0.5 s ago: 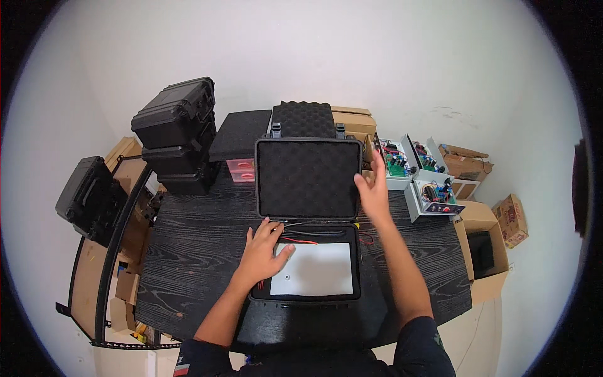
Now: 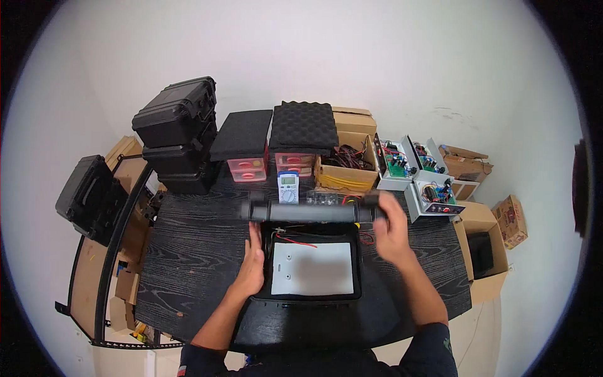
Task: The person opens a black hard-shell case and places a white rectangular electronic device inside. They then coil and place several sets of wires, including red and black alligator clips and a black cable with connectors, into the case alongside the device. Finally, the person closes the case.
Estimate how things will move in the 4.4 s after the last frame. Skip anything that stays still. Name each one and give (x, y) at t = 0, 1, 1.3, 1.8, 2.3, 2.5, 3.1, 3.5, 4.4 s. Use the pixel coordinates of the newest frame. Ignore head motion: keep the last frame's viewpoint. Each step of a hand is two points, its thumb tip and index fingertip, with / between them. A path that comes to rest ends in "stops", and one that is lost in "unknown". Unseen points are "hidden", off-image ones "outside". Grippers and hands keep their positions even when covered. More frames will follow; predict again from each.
black hard-shell case: (307, 236) (308, 222) (310, 224) (308, 224) (310, 222) (309, 224) (309, 247) (307, 260) (308, 263)
black egg-crate foam liner: (317, 198) (329, 236) (320, 189) (310, 185) (311, 183) (310, 187) hidden hidden hidden
black and red cable bundle: (301, 237) (301, 237) (301, 237) (314, 236) (314, 235) (313, 236) hidden hidden hidden
left hand: (260, 248)/(254, 225) (285, 225)/(286, 203) (275, 186)/(264, 175) (309, 237)/(308, 227) (307, 234)/(308, 231) (306, 237)/(305, 232) (242, 265)/(231, 226) (253, 304)/(257, 254) (277, 310)/(259, 264)
right hand: (371, 219)/(371, 193) (370, 175)/(368, 162) (380, 178)/(376, 143) (354, 178)/(364, 146) (354, 177)/(365, 145) (355, 184)/(367, 152) (368, 241)/(373, 218) (364, 294)/(357, 274) (341, 311)/(349, 282)

